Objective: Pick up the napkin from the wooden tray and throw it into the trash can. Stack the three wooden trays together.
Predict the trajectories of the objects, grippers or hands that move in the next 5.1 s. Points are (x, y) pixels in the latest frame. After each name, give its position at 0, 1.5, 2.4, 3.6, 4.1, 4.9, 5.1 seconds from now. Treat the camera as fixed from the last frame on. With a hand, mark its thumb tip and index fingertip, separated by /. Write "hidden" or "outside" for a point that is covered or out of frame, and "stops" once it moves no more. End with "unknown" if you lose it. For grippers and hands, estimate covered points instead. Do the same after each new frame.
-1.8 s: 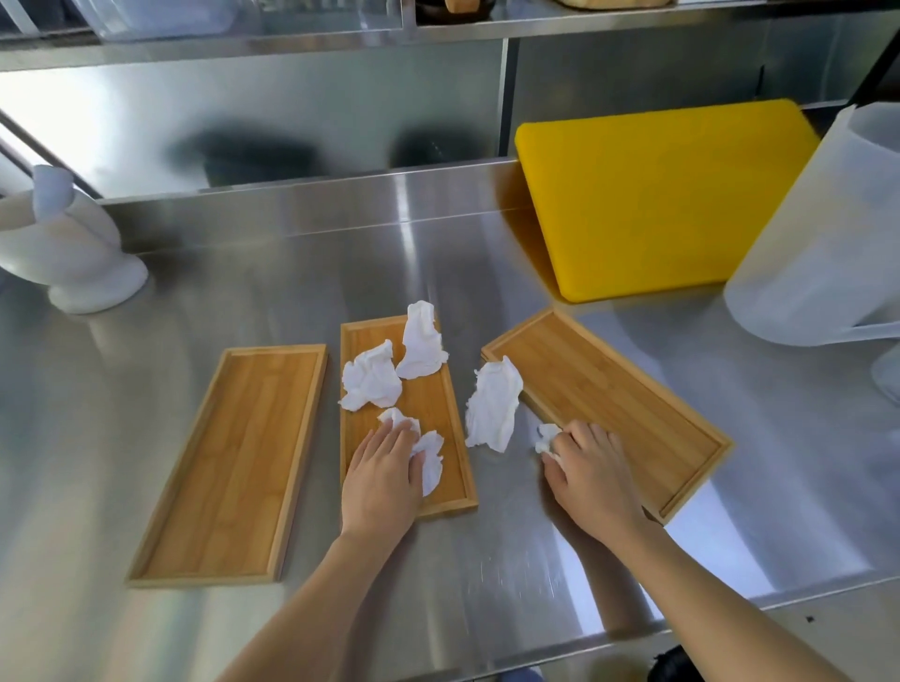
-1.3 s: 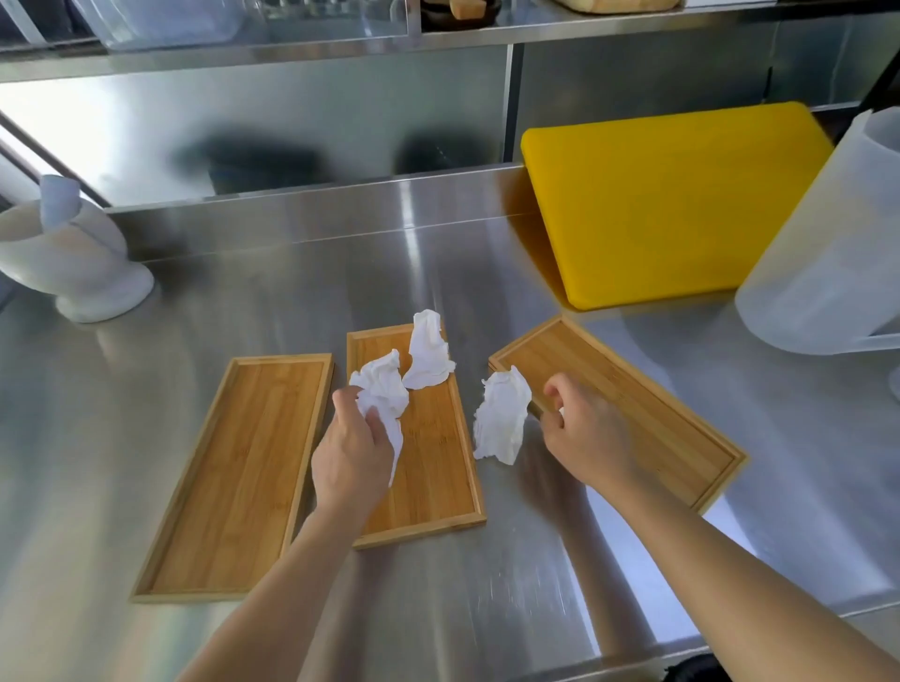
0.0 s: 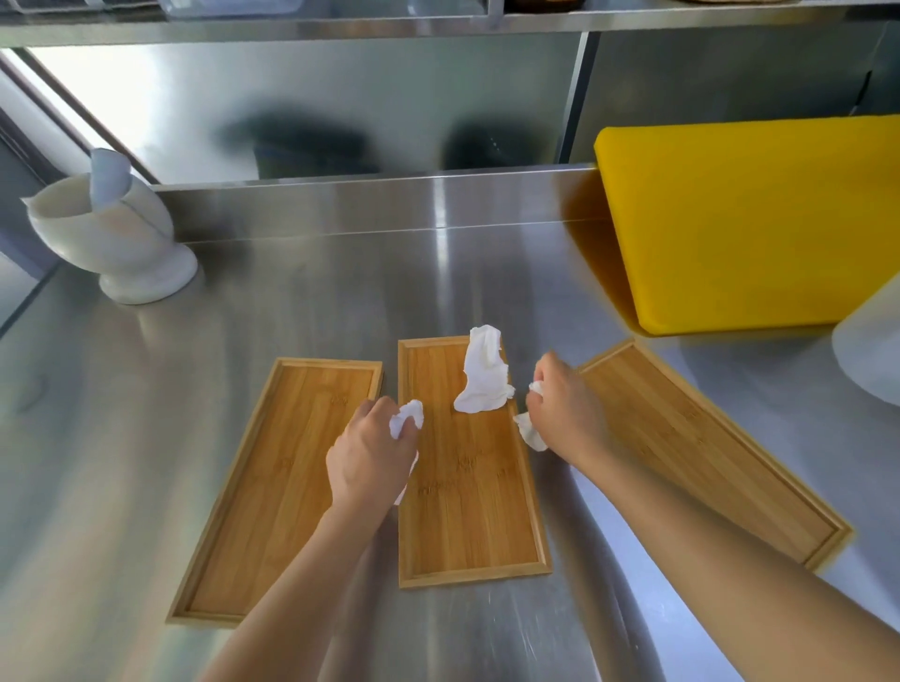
crumpled white napkin: (408, 418) (644, 605) outside outside hidden hidden hidden
crumpled white napkin: (484, 373) (844, 487) outside outside hidden hidden hidden
crumpled white napkin: (530, 426) (829, 604) outside hidden hidden hidden hidden
rectangular wooden tray: (699, 453) (699, 453) (699, 453) (699, 453) (699, 453) (656, 447) (660, 447)
left hand: (406, 410)/(397, 411) (659, 560)/(660, 593) outside outside outside (713, 557)/(653, 475) (771, 610)/(693, 505)
right hand: (526, 376)/(534, 366) (849, 523)/(856, 549) outside outside outside (789, 529)/(811, 480) (777, 538)/(807, 497)

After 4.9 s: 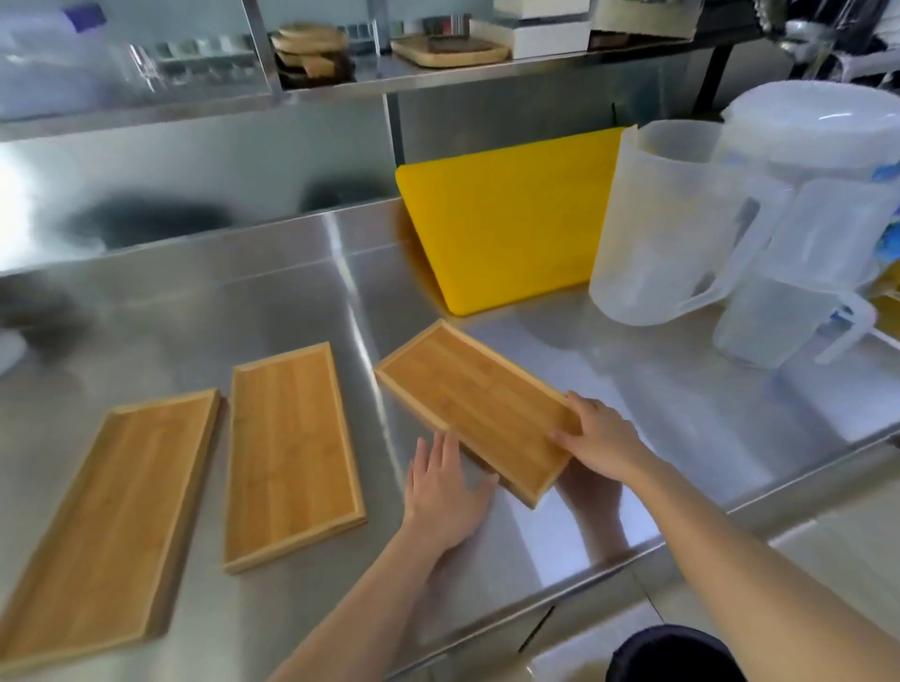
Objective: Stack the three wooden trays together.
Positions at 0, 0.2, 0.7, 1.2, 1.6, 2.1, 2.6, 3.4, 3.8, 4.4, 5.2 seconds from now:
rectangular wooden tray: (481, 406) (478, 404) (490, 420) (425, 376) (299, 384) (278, 436) (268, 443) (265, 439) (258, 440) (184, 453) (184, 453)
rectangular wooden tray: (290, 450) (290, 450) (290, 450) (290, 450) (290, 450) (290, 450) (322, 540) (304, 542) (288, 543) (201, 564) (201, 564)
rectangular wooden tray: (112, 520) (112, 520) (112, 520) (112, 520) (112, 520) (112, 520) (112, 520) (112, 520) (112, 520) (125, 511) (73, 528)
left hand: (493, 466)/(448, 418) (529, 489)/(480, 432) (456, 466)/(465, 469) (376, 409)/(384, 427) (232, 437)/(242, 484) (219, 490)/(227, 529) (256, 519)/(203, 481) (262, 559)/(213, 493) (259, 558)/(211, 496) (56, 566)/(26, 545) outside
right hand: (548, 429)/(567, 391) (540, 438)/(565, 403) (546, 444)/(556, 447) (490, 390)/(516, 410) (360, 401)/(376, 428) (333, 450)/(345, 476) (301, 490)/(336, 430) (329, 534)/(352, 459) (334, 534)/(355, 462) (147, 574)/(171, 521) (82, 574)/(77, 577)

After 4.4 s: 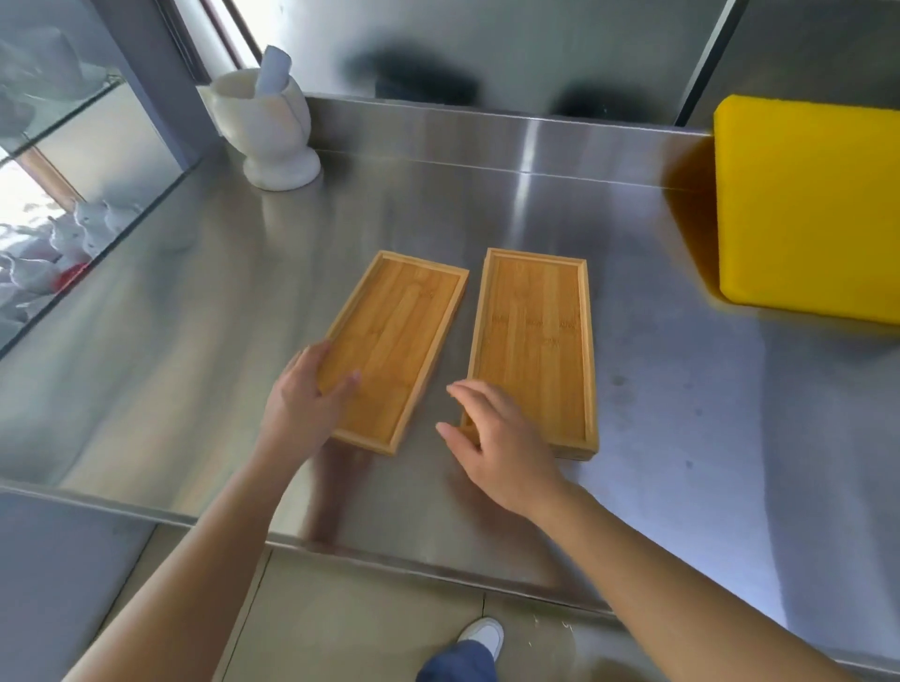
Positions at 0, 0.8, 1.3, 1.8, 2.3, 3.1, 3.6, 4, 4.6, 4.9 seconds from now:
rectangular wooden tray: (534, 349) (534, 349) (534, 349) (534, 349) (534, 349) (544, 431) hidden hidden hidden hidden
rectangular wooden tray: (570, 454) (570, 454) (570, 454) (570, 454) (570, 454) (547, 434) hidden hidden hidden hidden
rectangular wooden tray: (390, 346) (360, 342) (458, 289) (537, 330) (536, 336) (538, 337) (537, 339) (535, 346) stops
left hand: (357, 368)/(334, 339) (285, 367)/(278, 390) (385, 313)/(378, 352) (465, 350)/(452, 379) (470, 366)/(460, 388) (501, 437)/(476, 357) (451, 327)/(446, 306) (481, 264)/(528, 283) (493, 252)/(500, 262) (493, 254)/(498, 266)
right hand: (435, 415)/(445, 378) (373, 385)/(370, 385) (517, 324)/(529, 360) (592, 372)/(602, 406) (588, 382)/(594, 407) (550, 445)/(602, 363) (613, 352)/(628, 334) (590, 262)/(556, 281) (580, 270)/(582, 274) (582, 265)/(582, 267)

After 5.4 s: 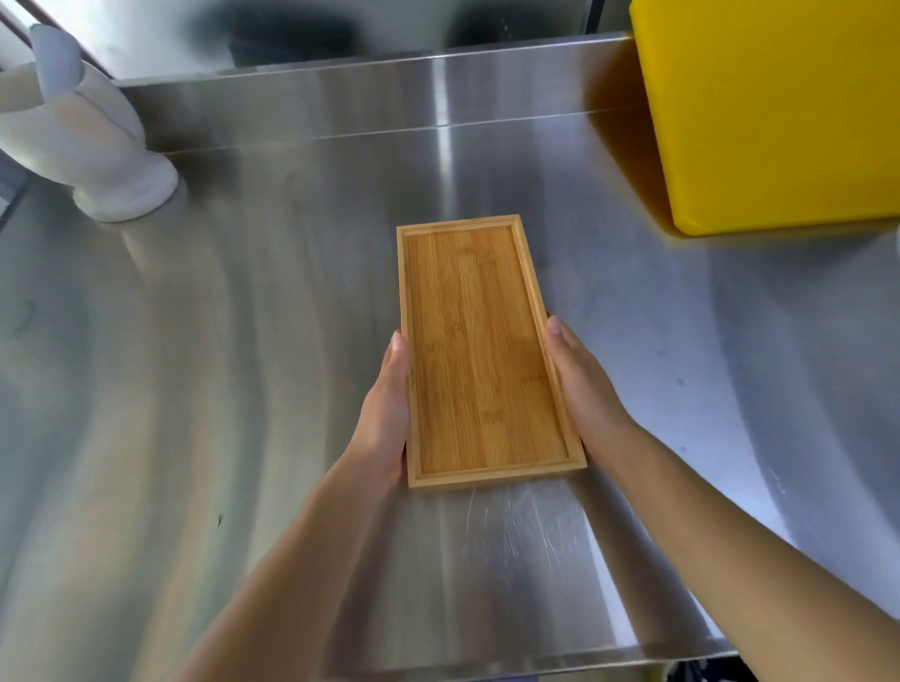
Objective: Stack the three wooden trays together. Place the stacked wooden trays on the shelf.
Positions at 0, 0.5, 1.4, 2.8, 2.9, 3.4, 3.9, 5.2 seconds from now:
rectangular wooden tray: hidden (495, 484) (498, 485) (502, 488) (501, 468) (446, 118) outside outside
rectangular wooden tray: hidden (494, 491) (497, 493) (502, 497) (502, 477) (449, 145) outside outside
rectangular wooden tray: (480, 347) (480, 351) (482, 351) (484, 350) (482, 329) outside outside outside
left hand: (403, 331)/(432, 334) (406, 366)/(447, 375) (409, 421)/(411, 413) (435, 395)/(440, 395) (425, 369)/(436, 375) outside/(355, 50) outside outside
right hand: (546, 312)/(531, 308) (563, 363)/(540, 343) (563, 404)/(541, 396) (571, 406)/(539, 418) (576, 385)/(540, 398) outside/(505, 28) outside outside

